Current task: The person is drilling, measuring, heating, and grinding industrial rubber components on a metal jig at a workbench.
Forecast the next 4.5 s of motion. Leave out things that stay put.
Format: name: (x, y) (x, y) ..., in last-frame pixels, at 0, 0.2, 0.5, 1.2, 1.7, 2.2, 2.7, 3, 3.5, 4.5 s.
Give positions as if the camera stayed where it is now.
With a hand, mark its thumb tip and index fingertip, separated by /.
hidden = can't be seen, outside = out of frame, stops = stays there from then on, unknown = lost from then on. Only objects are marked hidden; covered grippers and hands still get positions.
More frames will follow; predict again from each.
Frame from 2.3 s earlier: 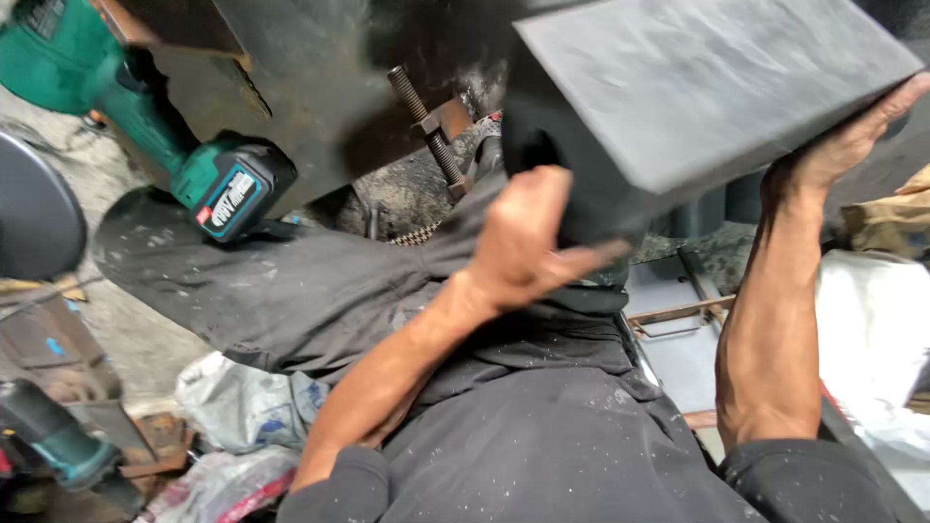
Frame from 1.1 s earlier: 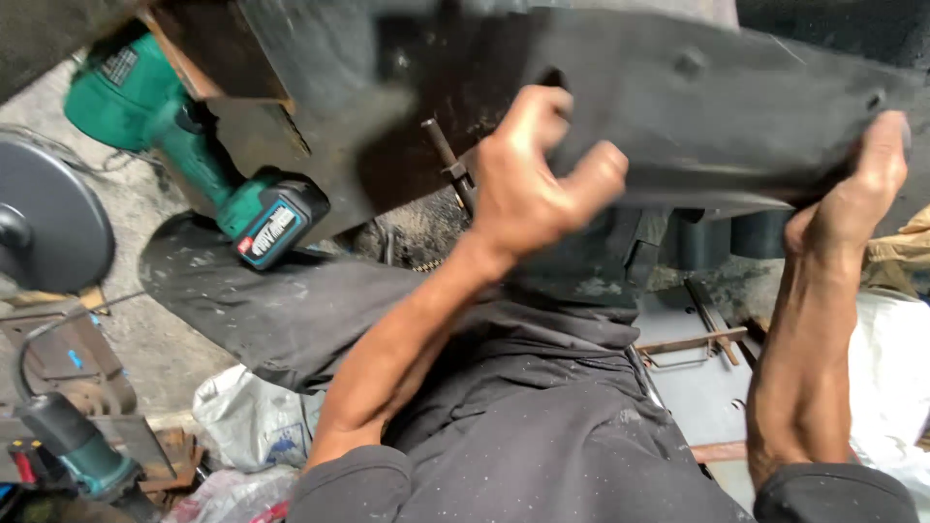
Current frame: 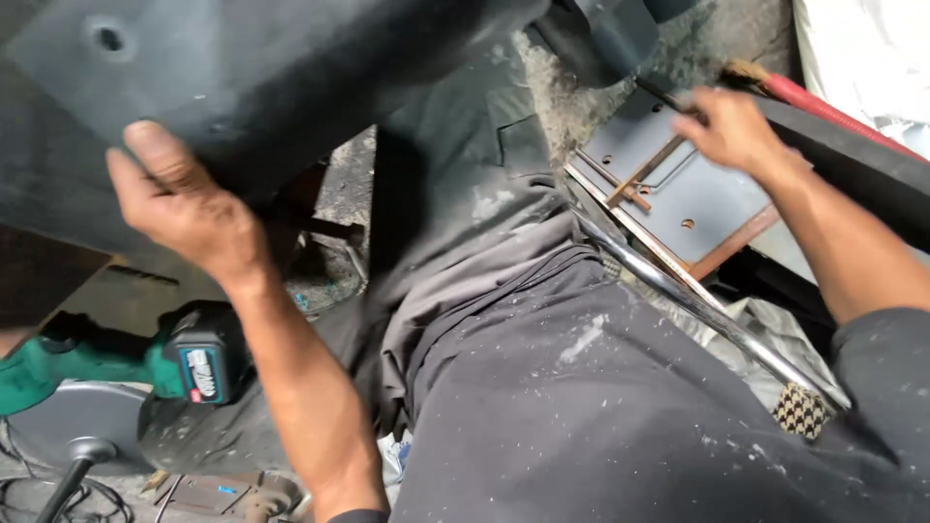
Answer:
black D-shaped rubber block with two drilled holes: (247, 80) (251, 83) (253, 83) (269, 77) (234, 4) (203, 5) (220, 48) (241, 42) (240, 42) (269, 72)
rusty steel jig with handle and two pins: (647, 171) (647, 171) (647, 171) (662, 174) (708, 216) hidden hidden hidden outside hidden
left hand: (140, 131)/(169, 158) (124, 132)/(171, 161) (114, 170)/(158, 128) (126, 185)/(163, 191) (85, 126)/(111, 148) (34, 109)/(67, 115) (75, 145)/(96, 137) (98, 145)/(115, 140) (109, 157)/(117, 144) (151, 172)/(147, 167)
right hand: (676, 125)/(683, 106) (729, 197)/(741, 190) (693, 190)/(702, 186) (664, 158)/(668, 166) (712, 143)/(715, 162) unknown

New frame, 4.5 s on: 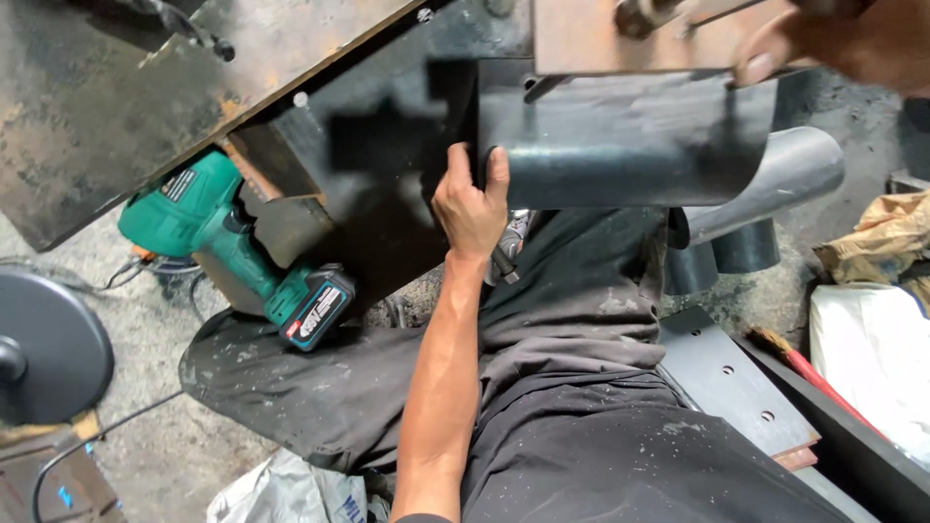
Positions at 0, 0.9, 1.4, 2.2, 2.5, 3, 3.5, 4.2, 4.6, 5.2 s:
black D-shaped rubber block with two drilled holes: (625, 141) (632, 158) (627, 151) (660, 130) (668, 119) (681, 106) (674, 126) (669, 22) (671, 140) (663, 83)
rusty steel jig with handle and two pins: hidden (689, 66) (672, 52) (723, 56) (716, 51) (708, 48) (716, 54) (686, 88) (678, 101) (678, 155)
left hand: (500, 149)/(474, 145) (516, 147)/(496, 151) (502, 151)/(483, 147) outside outside outside outside (532, 36)/(508, 19) (521, 51)/(502, 41) (553, 81)/(540, 58)

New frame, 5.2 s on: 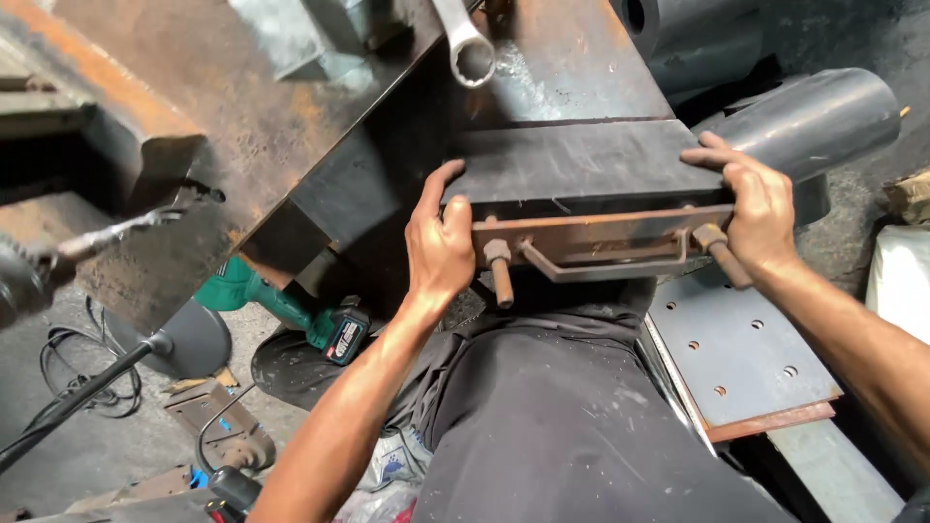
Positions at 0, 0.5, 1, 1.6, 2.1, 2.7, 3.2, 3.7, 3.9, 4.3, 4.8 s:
black D-shaped rubber block with two drilled holes: (581, 171) (580, 171) (584, 166) (582, 190) (603, 279) (619, 300) (614, 303) (625, 301) (629, 296) (602, 296) (603, 210)
rusty steel jig with handle and two pins: (599, 240) (592, 241) (598, 237) (601, 259) (615, 359) (616, 382) (605, 382) (604, 373) (607, 369) (606, 374) (626, 281)
left hand: (457, 200)/(454, 162) (446, 196)/(454, 181) (459, 201)/(444, 173) (472, 221)/(448, 184) (504, 347)/(467, 287) (516, 364)/(474, 304) (513, 290)/(475, 241) (559, 271)/(562, 242) (570, 260)/(570, 219) (483, 342)/(463, 290) (469, 322)/(468, 251)
right hand: (733, 170)/(699, 150) (746, 149)/(700, 165) (741, 177)/(719, 157) (746, 189)/(705, 172) (751, 290)/(720, 247) (760, 306)/(735, 268) (740, 321)/(723, 284) (724, 319)/(712, 282) (724, 315)/(711, 280) (731, 311)/(711, 272) (744, 277)/(757, 247)

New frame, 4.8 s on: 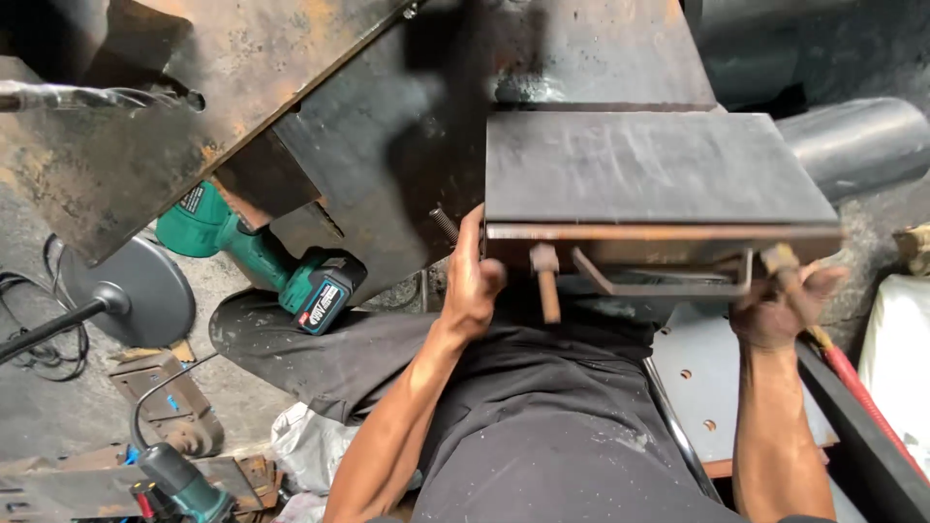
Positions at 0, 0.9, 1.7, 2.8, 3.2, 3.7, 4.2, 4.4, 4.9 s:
black D-shaped rubber block with two drilled holes: (647, 171) (660, 188) (655, 218) (592, 147) (565, 139) (524, 115) (511, 109) (524, 110) (535, 108)
rusty steel jig with handle and two pins: (661, 254) (657, 139) (649, 148) (574, 60) (555, 54) (499, 37) (483, 25) (504, 14) (512, 9)
large silver combination wrench: outside outside outside outside outside outside outside (647, 114) (521, 186)
left hand: (493, 268)/(493, 200) (545, 240)/(498, 205) (526, 261)/(496, 222) (485, 188)/(467, 170) (457, 169)/(438, 148) (424, 161)/(407, 149) (413, 152)/(404, 143) (413, 131)/(406, 129) (411, 129)/(405, 123)
right hand: (787, 266)/(801, 238) (761, 139)/(798, 96) (767, 174)/(817, 98) (706, 77)/(742, 16) (696, 75)/(743, 15) outside outside (632, 261)/(633, 269) (542, 278)/(545, 293)

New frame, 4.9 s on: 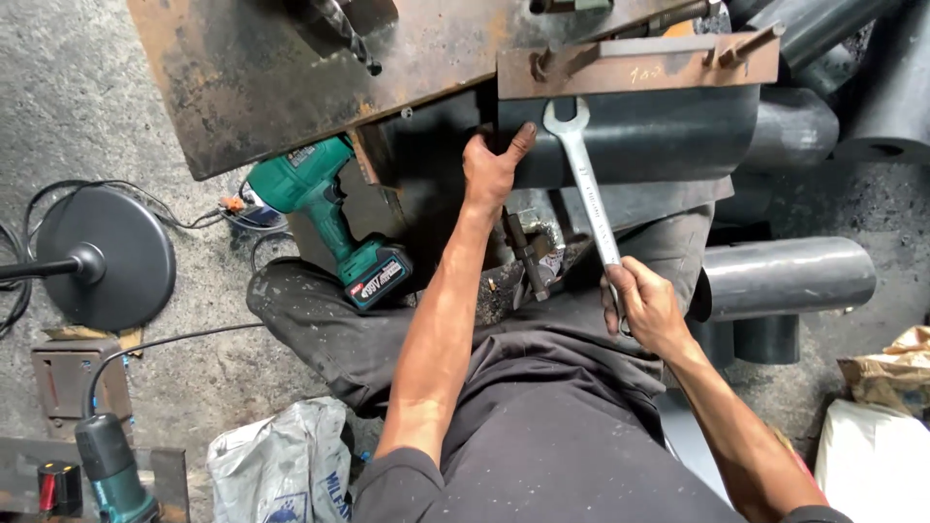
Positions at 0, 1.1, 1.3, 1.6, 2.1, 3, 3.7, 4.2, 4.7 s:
black D-shaped rubber block with two drilled holes: (632, 137) (628, 131) (623, 145) (624, 142) (634, 129) (634, 113) (637, 102) (646, 132) (651, 174)
rusty steel jig with handle and two pins: (639, 64) (634, 67) (631, 75) (631, 73) (645, 64) (649, 48) (624, 52) (654, 60) (647, 69)
large silver combination wrench: (593, 203) (602, 169) (601, 166) (612, 178) (642, 134) (652, 110) (702, 250) (613, 204) (621, 228)
left hand: (532, 129)/(515, 131) (543, 124)/(508, 138) (548, 125)/(510, 136) (546, 128)/(510, 128) (600, 167)/(589, 151) (626, 133)/(623, 121) (596, 125)/(604, 112) (604, 153)/(616, 129) (654, 174)/(659, 133)
right hand: (613, 269)/(608, 287) (593, 227)/(609, 235) (592, 227)/(609, 239) (598, 237)/(606, 251) (630, 188)/(630, 201) (657, 163)/(650, 208) (729, 316)/(743, 319) (656, 217)/(658, 201) (625, 99)/(642, 40)

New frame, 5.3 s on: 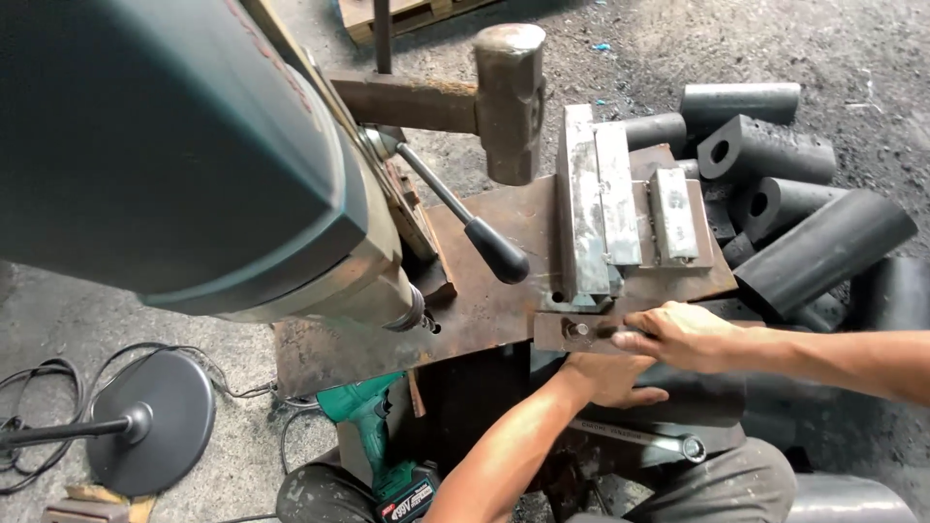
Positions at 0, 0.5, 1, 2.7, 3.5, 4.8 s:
black D-shaped rubber block with two drilled holes: (661, 392) (658, 394) (646, 393) (678, 375) stops
rusty steel jig with handle and two pins: (639, 334) (629, 347) (607, 380) outside outside outside
large silver combination wrench: (625, 434) (625, 434) (625, 434) (625, 434) (625, 434) (628, 383)
left hand: (663, 399)/(650, 357) (656, 398)/(664, 355) (632, 406)/(632, 367) (572, 368)/(576, 347) (542, 387)/(540, 367) (498, 427)/(496, 410)
right hand: (618, 341)/(614, 321) (602, 337)/(651, 347) (584, 339)/(618, 348) outside outside (688, 419)/(690, 400)

